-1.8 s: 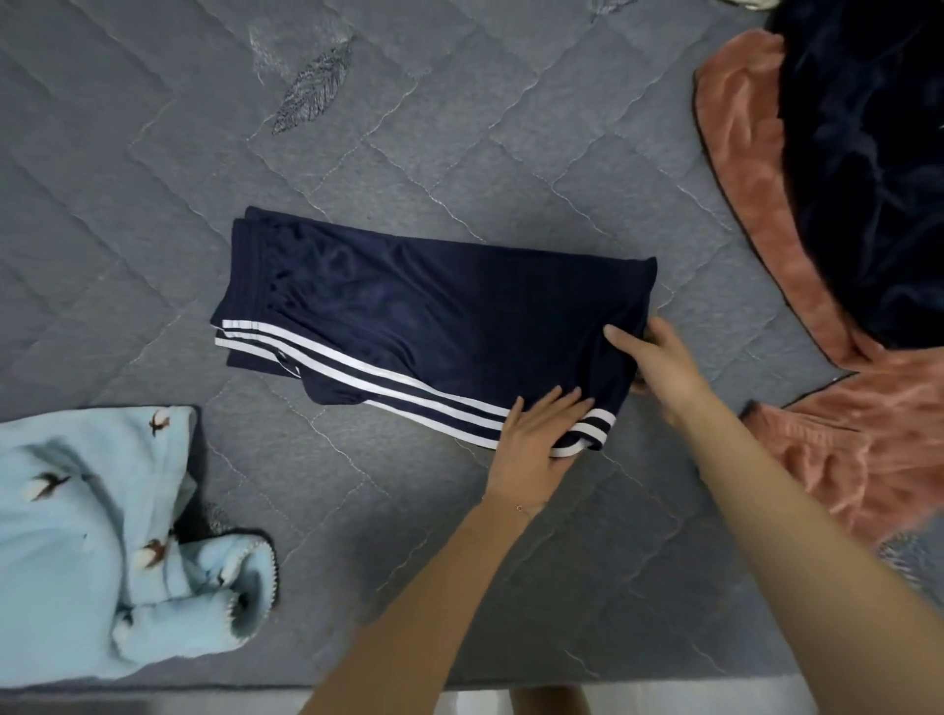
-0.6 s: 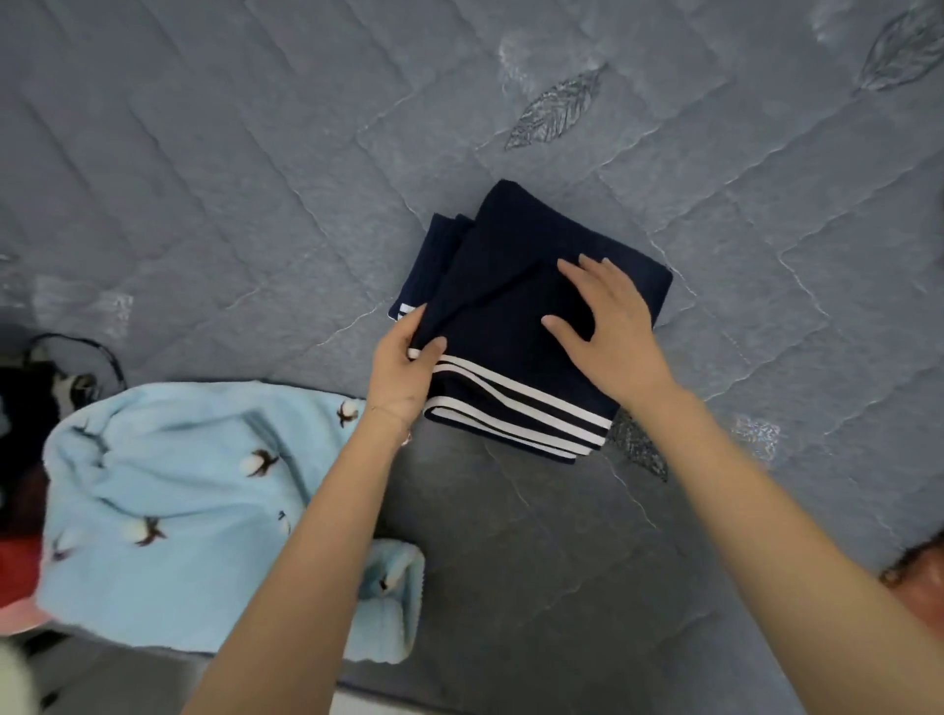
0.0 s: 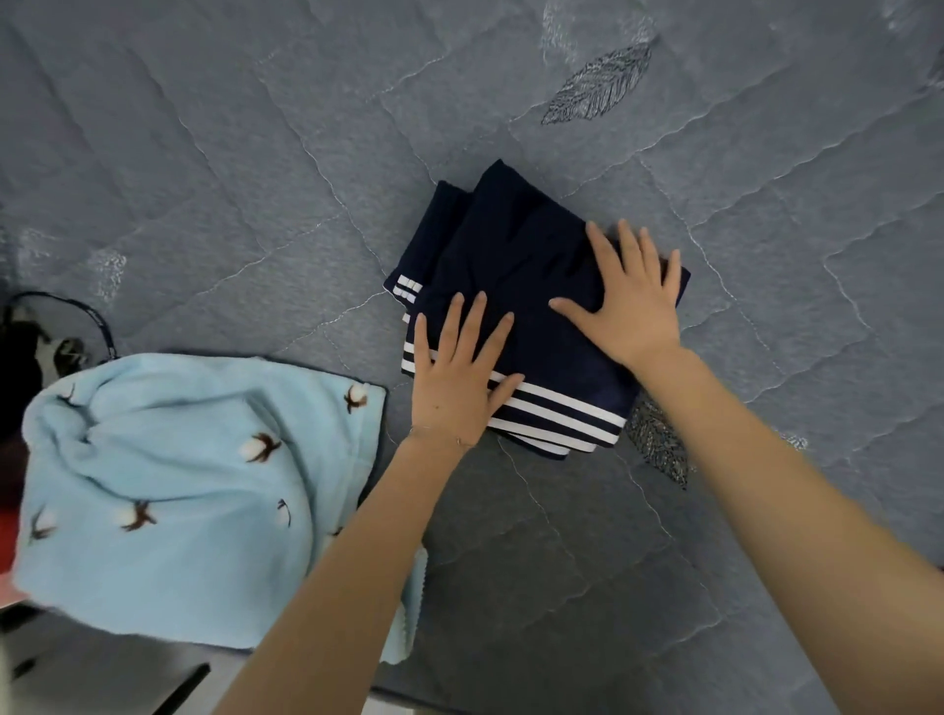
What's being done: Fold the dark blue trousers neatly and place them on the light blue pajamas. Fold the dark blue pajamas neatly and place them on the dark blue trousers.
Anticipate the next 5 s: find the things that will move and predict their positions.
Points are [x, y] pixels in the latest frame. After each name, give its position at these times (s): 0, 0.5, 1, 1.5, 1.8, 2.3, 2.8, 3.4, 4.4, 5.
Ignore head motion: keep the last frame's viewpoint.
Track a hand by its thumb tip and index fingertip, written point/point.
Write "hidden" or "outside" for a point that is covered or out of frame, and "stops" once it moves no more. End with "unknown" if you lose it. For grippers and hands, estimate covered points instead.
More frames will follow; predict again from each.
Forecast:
dark blue trousers with white stripes: [531, 310] [543, 412] [549, 461] [511, 595] [327, 584] [88, 548] [143, 530] [139, 504] stops
left hand: [513, 372]/[497, 318] [486, 396]/[386, 359] [507, 453]/[450, 409] [437, 562]/[486, 534] [250, 544]/[311, 480] [25, 483]/[14, 442] [79, 470]/[66, 428] [112, 594]/[29, 488] unknown
right hand: [554, 297]/[593, 225] [565, 437]/[594, 422] [574, 428]/[578, 412] [531, 554]/[507, 515] [337, 544]/[366, 486] [156, 511]/[163, 516] [213, 493]/[232, 502] [250, 647]/[378, 543] unknown

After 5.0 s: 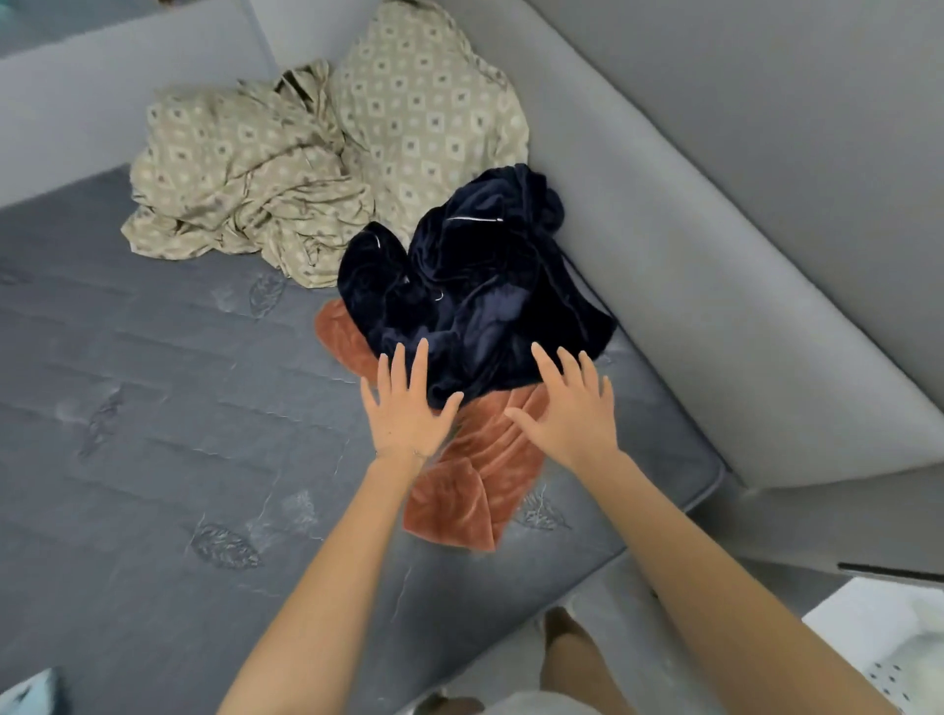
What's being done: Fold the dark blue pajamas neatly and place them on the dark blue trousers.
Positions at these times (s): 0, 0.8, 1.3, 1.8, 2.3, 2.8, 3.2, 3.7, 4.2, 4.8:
dark blue velvet pajama top: [472, 288] [472, 288] [469, 294] [422, 333] [191, 483] [57, 605] [70, 614] [82, 661] [46, 625] [102, 554]
left hand: [458, 388]/[420, 339] [466, 349]/[441, 332] [453, 309]/[450, 317] [291, 286]/[289, 297] outside unknown
right hand: [508, 405]/[541, 339] [499, 318]/[539, 302] [508, 305]/[525, 308] [389, 264]/[428, 270] outside outside outside outside outside outside

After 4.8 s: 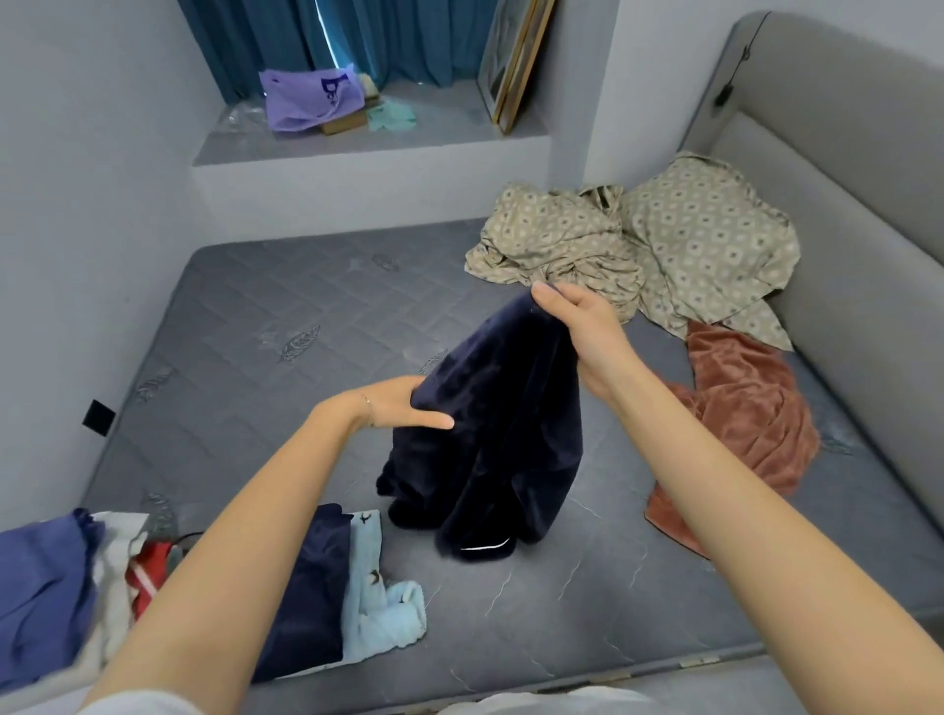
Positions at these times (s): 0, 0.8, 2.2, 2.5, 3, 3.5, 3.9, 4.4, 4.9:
dark blue velvet pajama top: [494, 427] [512, 461] [460, 440] [451, 400] [461, 355] [521, 359] [576, 406] [591, 428] [594, 389]
left hand: [460, 424]/[463, 405] [412, 388]/[398, 392] [398, 340]/[382, 351] [414, 277]/[393, 296] [314, 264]/[304, 272] [335, 308]/[349, 309] [503, 360]/[491, 363] [477, 341]/[479, 345] [463, 234]/[447, 266]
right hand: [528, 293]/[529, 309] [576, 394]/[601, 413] [464, 500]/[489, 449] [455, 459]/[470, 443] [546, 239]/[542, 251] [560, 217]/[559, 225] [591, 251]/[593, 241] [672, 279]/[653, 292] [684, 276]/[696, 308]

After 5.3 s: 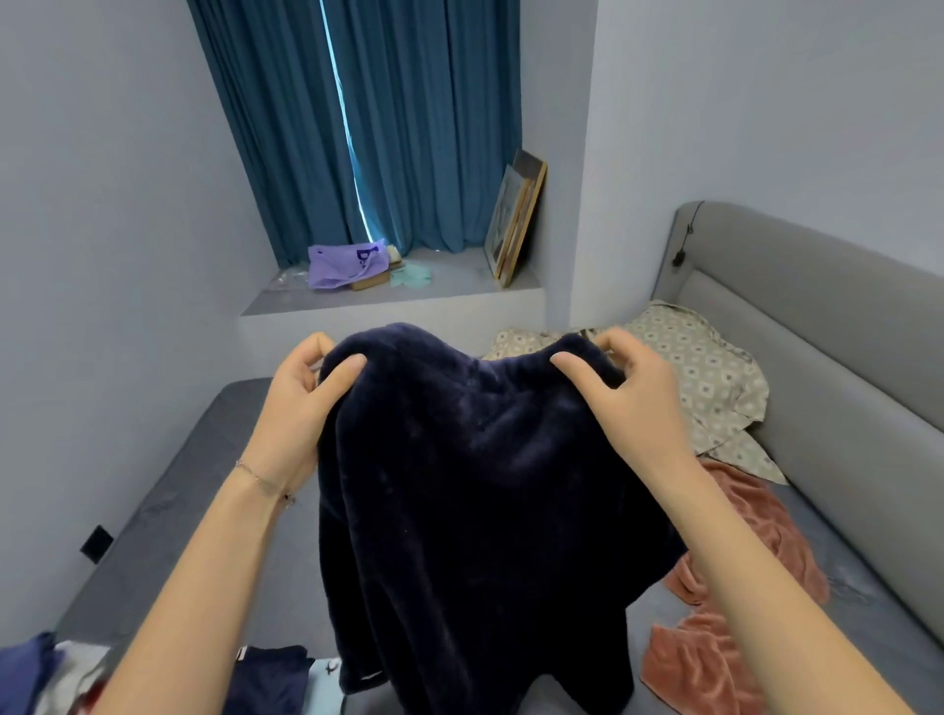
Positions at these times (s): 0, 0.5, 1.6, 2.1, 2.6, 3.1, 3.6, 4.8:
dark blue velvet pajama top: [479, 516] [505, 521] [485, 610] [480, 603] [485, 610] [468, 599] [463, 598] [488, 610]
left hand: [362, 352]/[339, 376] [417, 363]/[394, 379] [396, 569]/[380, 560] [384, 585]/[379, 589] [389, 596]/[395, 599] [355, 563]/[357, 565] [357, 617]/[359, 615] [410, 539]/[416, 532]
right hand: [560, 352]/[591, 377] [499, 368]/[536, 379] [479, 559]/[489, 533] [402, 576]/[385, 549] [397, 564]/[388, 565] [412, 555]/[392, 548] [371, 544]/[362, 544] [449, 551]/[447, 532]

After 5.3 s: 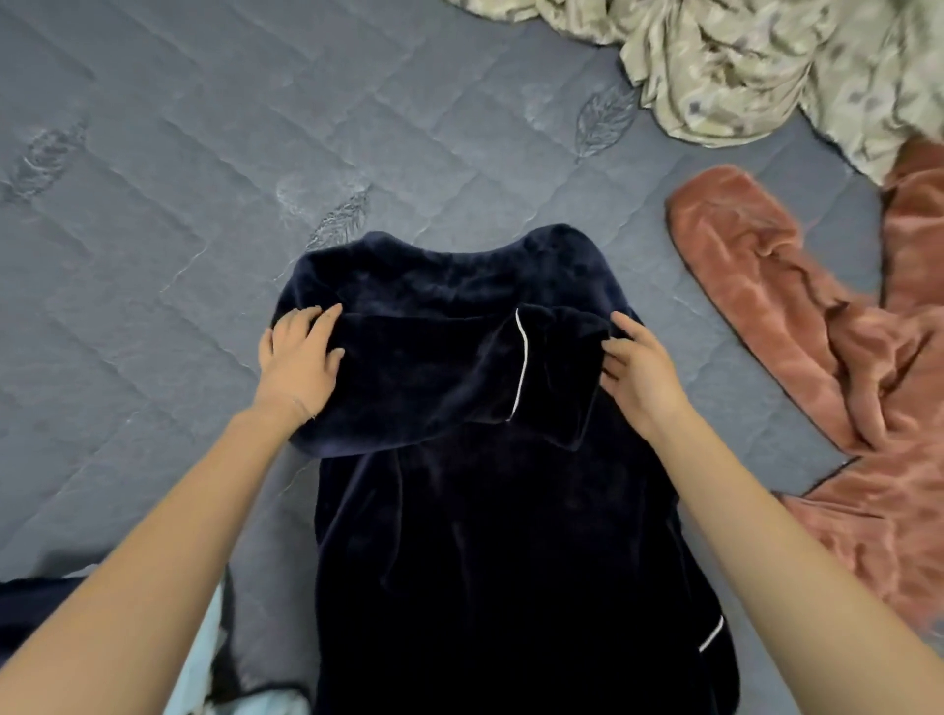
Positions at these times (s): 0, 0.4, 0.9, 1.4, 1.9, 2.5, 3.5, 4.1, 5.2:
dark blue velvet pajama top: [494, 479] [498, 471] [509, 463] [505, 466] [505, 481] [551, 480] [600, 453] [584, 448] [603, 444]
left hand: [333, 348]/[330, 304] [341, 337]/[327, 343] [355, 322]/[322, 327] [434, 337]/[430, 291] [583, 395]/[591, 349] [633, 346]/[630, 352] [799, 331]/[751, 331] [699, 300]/[708, 296] [917, 375]/[811, 334]
right hand: [601, 346]/[600, 313] [549, 337]/[573, 316] [652, 285]/[647, 292] [613, 300]/[623, 301] [659, 377]/[654, 389] [660, 391]/[652, 387] [769, 381]/[765, 368] [724, 480]/[739, 493] [874, 340]/[862, 308]

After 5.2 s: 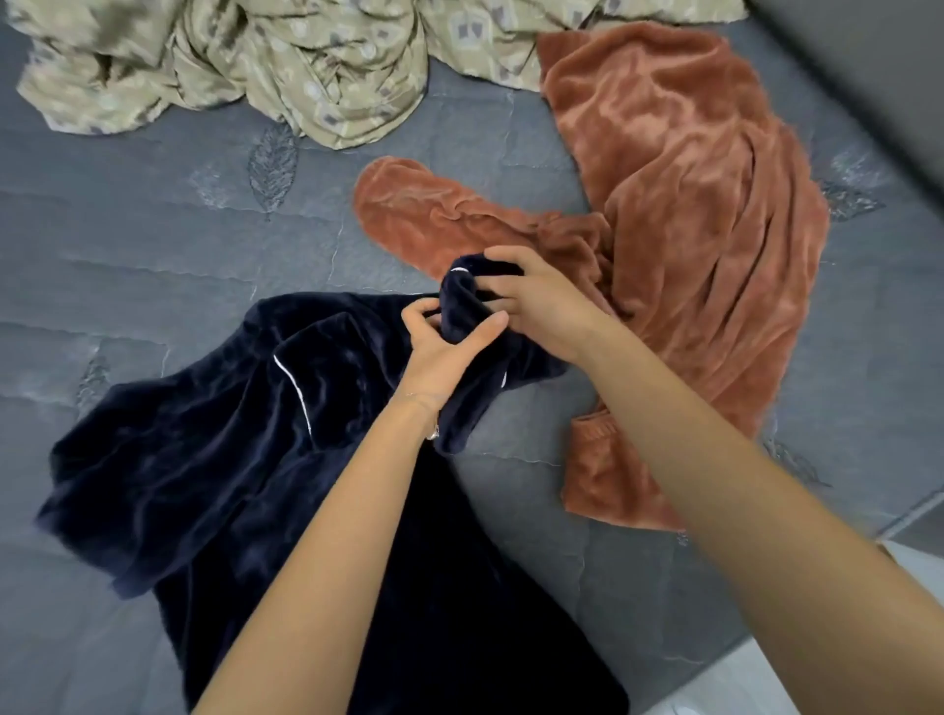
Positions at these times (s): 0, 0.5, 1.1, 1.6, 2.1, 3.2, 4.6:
dark blue velvet pajama top: [310, 509] [307, 547] [299, 560] [301, 578] [301, 578] [310, 637] [242, 551]
left hand: [506, 314]/[450, 304] [160, 438]/[155, 438] [1, 550]/outside [144, 551]/[109, 507] outside/[209, 684] outside outside
right hand: [492, 286]/[483, 256] [320, 400]/[317, 343] [291, 442]/[282, 392] [269, 492]/[271, 431] [403, 630]/[407, 565] [527, 701]/[543, 681] [341, 410]/[326, 414]

